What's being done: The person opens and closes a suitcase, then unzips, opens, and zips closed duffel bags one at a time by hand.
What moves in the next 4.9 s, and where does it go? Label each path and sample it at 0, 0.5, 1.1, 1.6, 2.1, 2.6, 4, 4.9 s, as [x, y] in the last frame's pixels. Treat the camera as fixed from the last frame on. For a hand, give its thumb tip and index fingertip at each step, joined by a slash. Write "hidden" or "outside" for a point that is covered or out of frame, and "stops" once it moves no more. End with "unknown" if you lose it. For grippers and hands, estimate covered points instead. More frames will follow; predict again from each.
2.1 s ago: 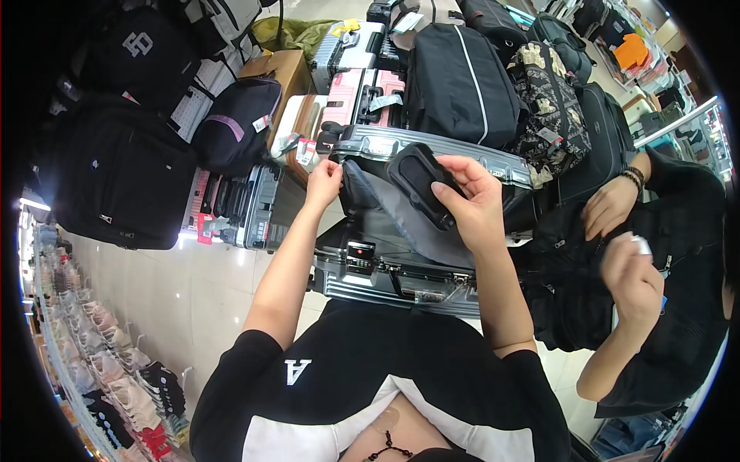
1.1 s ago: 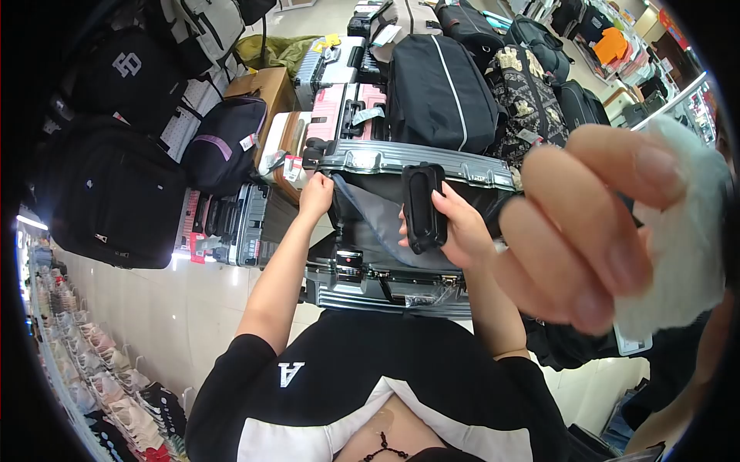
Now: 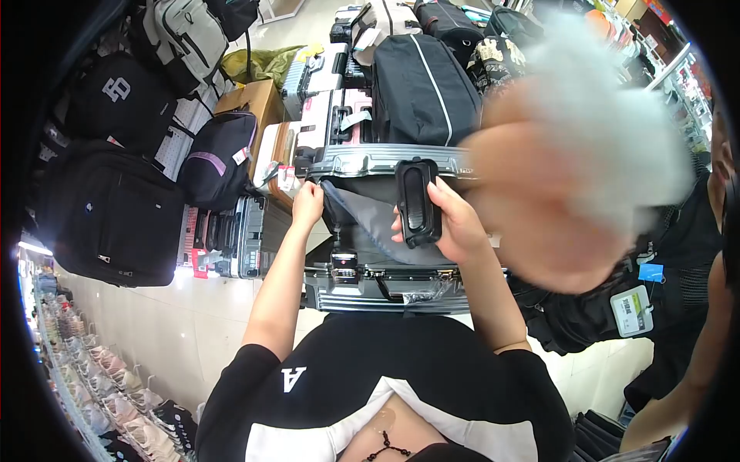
silver-gray hard-shell suitcase with latches: [391, 231] [389, 230] [388, 230] [395, 232] [389, 228] [395, 231] [404, 231] [407, 224]
black oblong plastic case: [417, 203] [426, 206] [431, 207] [421, 207] [398, 189] [478, 195] [466, 320] hidden
right hand: [417, 178]/[383, 190] [442, 189]/[413, 190] [432, 183]/[419, 183] [419, 191]/[407, 197] [389, 202]/[400, 162] [511, 166]/[458, 154] [464, 324]/[458, 315] [448, 362]/[443, 341]

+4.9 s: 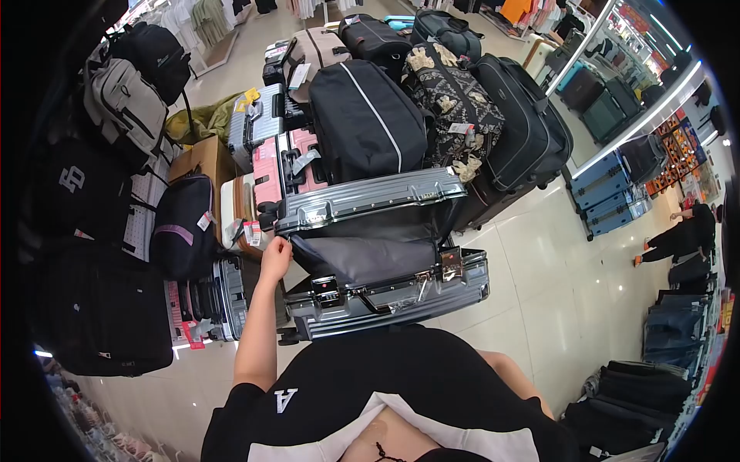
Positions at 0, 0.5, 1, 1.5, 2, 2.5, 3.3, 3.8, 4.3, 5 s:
silver-gray hard-shell suitcase with latches: [379, 254] [377, 257] [374, 259] [374, 258] [375, 258] [373, 256] [373, 257] [374, 256] [366, 259] [360, 252]
right hand: [455, 370]/[444, 353] [448, 356]/[450, 344] [453, 354]/[451, 358] [460, 354]/[462, 357] [447, 349]/[450, 353] [439, 346]/[446, 349] [422, 334]/[426, 335] [441, 352]/[442, 345] [415, 280]/[424, 281] [291, 241]/[292, 239]

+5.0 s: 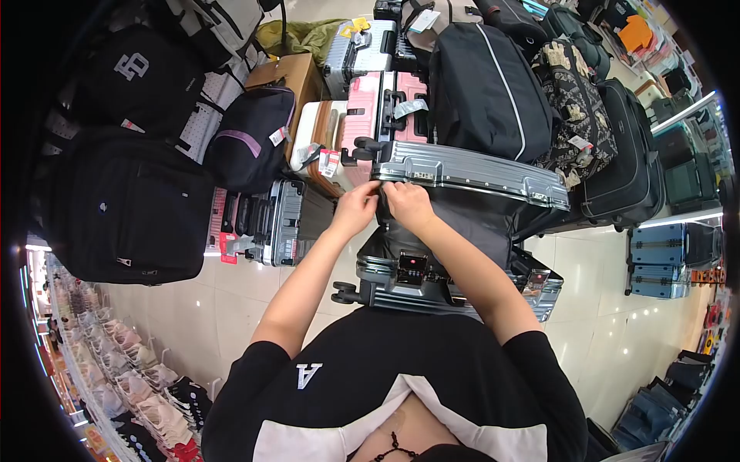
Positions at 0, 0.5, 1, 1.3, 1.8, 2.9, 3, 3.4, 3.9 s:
silver-gray hard-shell suitcase with latches: [460, 231] [464, 233] [470, 236] [469, 237] [471, 238] [487, 232] [484, 232] [467, 231] [486, 230]
left hand: [378, 196]/[379, 184] [383, 187]/[381, 184] [389, 191]/[385, 188] [399, 186]/[399, 182] [401, 184]/[401, 183] [561, 216]/[561, 213] [562, 214]/[561, 212] [559, 215]/[558, 214] [493, 284]/[481, 265]
right hand: [389, 193]/[391, 192] [411, 189]/[415, 190] [412, 193]/[417, 195] [419, 190]/[422, 193] [527, 201]/[529, 204] [558, 219]/[556, 217] [555, 223]/[552, 225] [510, 235]/[508, 241] [565, 222]/[568, 208]

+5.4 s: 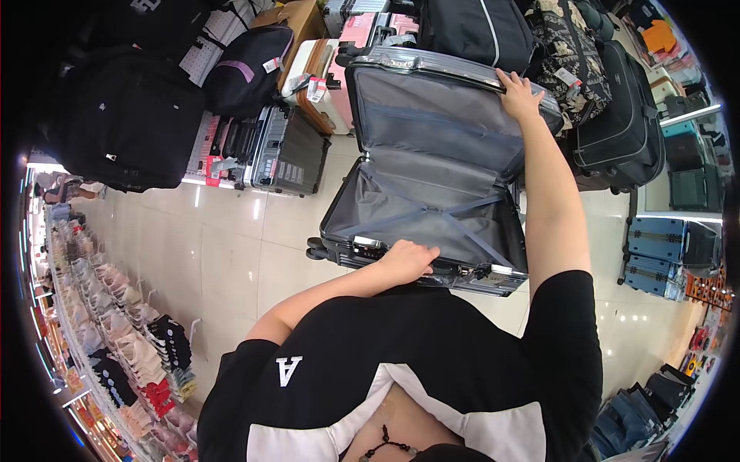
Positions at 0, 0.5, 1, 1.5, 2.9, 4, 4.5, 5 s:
silver-gray hard-shell suitcase with latches: [430, 176] [439, 165] [445, 145] [470, 135] [472, 122] [455, 118] stops
left hand: [431, 271]/[427, 257] [433, 269]/[429, 254] [451, 175]/[452, 130] [462, 142]/[457, 109] [468, 134]/[465, 101] [392, 122]/[401, 79] [393, 119]/[401, 81] [393, 130]/[399, 89]
right hand: [502, 94]/[498, 70] [495, 97]/[501, 73] [490, 129]/[498, 95] [584, 139]/[570, 136] [529, 148]/[543, 121] [512, 154]/[530, 118] [514, 151]/[527, 116] [519, 167]/[528, 125]

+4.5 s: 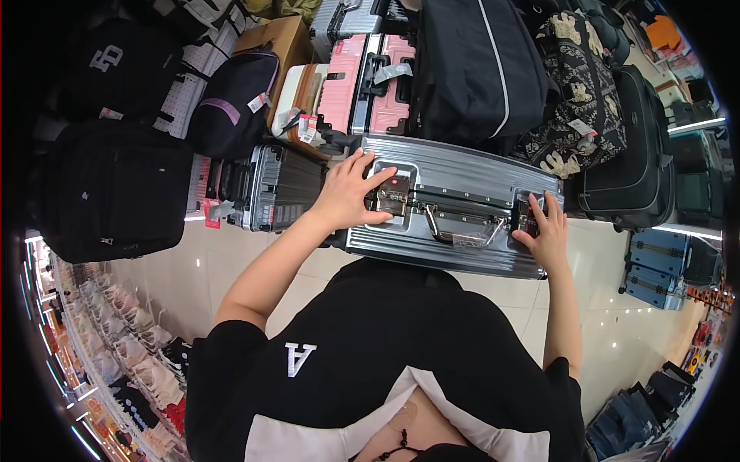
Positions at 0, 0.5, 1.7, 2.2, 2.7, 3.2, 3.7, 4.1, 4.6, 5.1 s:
silver-gray hard-shell suitcase with latches: [453, 209] [454, 215] [453, 219] [455, 220] [461, 219] [460, 217] [450, 237] [432, 246] [417, 249] [343, 238]
left hand: [386, 216]/[394, 171] [387, 227]/[392, 181] [401, 230]/[376, 203] [473, 267]/[490, 243] [504, 237]/[483, 218] [505, 193]/[480, 188] [477, 290]/[463, 280] [413, 262]/[391, 261] [277, 232]/[270, 248] [258, 244]/[253, 239]
right hand: [515, 235]/[533, 196] [517, 251]/[533, 207] [524, 251]/[553, 230] [529, 246]/[563, 229] [559, 243]/[550, 234] [560, 242]/[541, 236] [548, 243]/[528, 240] [518, 265]/[517, 259] [492, 267]/[503, 259] [354, 295]/[365, 282]

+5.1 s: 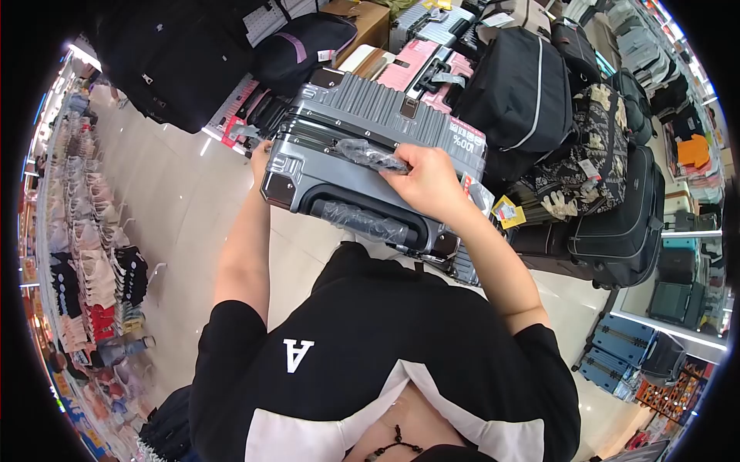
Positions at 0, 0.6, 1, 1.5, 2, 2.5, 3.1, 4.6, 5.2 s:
silver-gray hard-shell suitcase with latches: [372, 159] [330, 161] [338, 140] [340, 142] [348, 138] [345, 145] [329, 145] [333, 147] [337, 146]
bright silver ribbed suitcase: [407, 177] [407, 177] [407, 177] [407, 177] [407, 177] [407, 177] [407, 177] [384, 176] [386, 179]
dark gray suitcase with yellow tag: [468, 263] [468, 263] [468, 263] [468, 263] [468, 263] [468, 263] [468, 263] [468, 263] [464, 233]
left hand: [279, 152]/[277, 146] [269, 156]/[261, 144] [271, 146]/[267, 139] [276, 168]/[277, 176] [260, 198]/[261, 205] [295, 183]/[297, 187] [314, 178]/[309, 168] [338, 207]/[351, 174] [340, 208]/[351, 176]
right hand: [385, 173]/[398, 168] [303, 178]/[307, 170] [314, 122]/[319, 117] [332, 151]/[338, 148] [342, 146]/[349, 141] [336, 144]/[345, 150] [323, 137]/[330, 131] [392, 202]/[406, 199] [441, 243]/[471, 247]

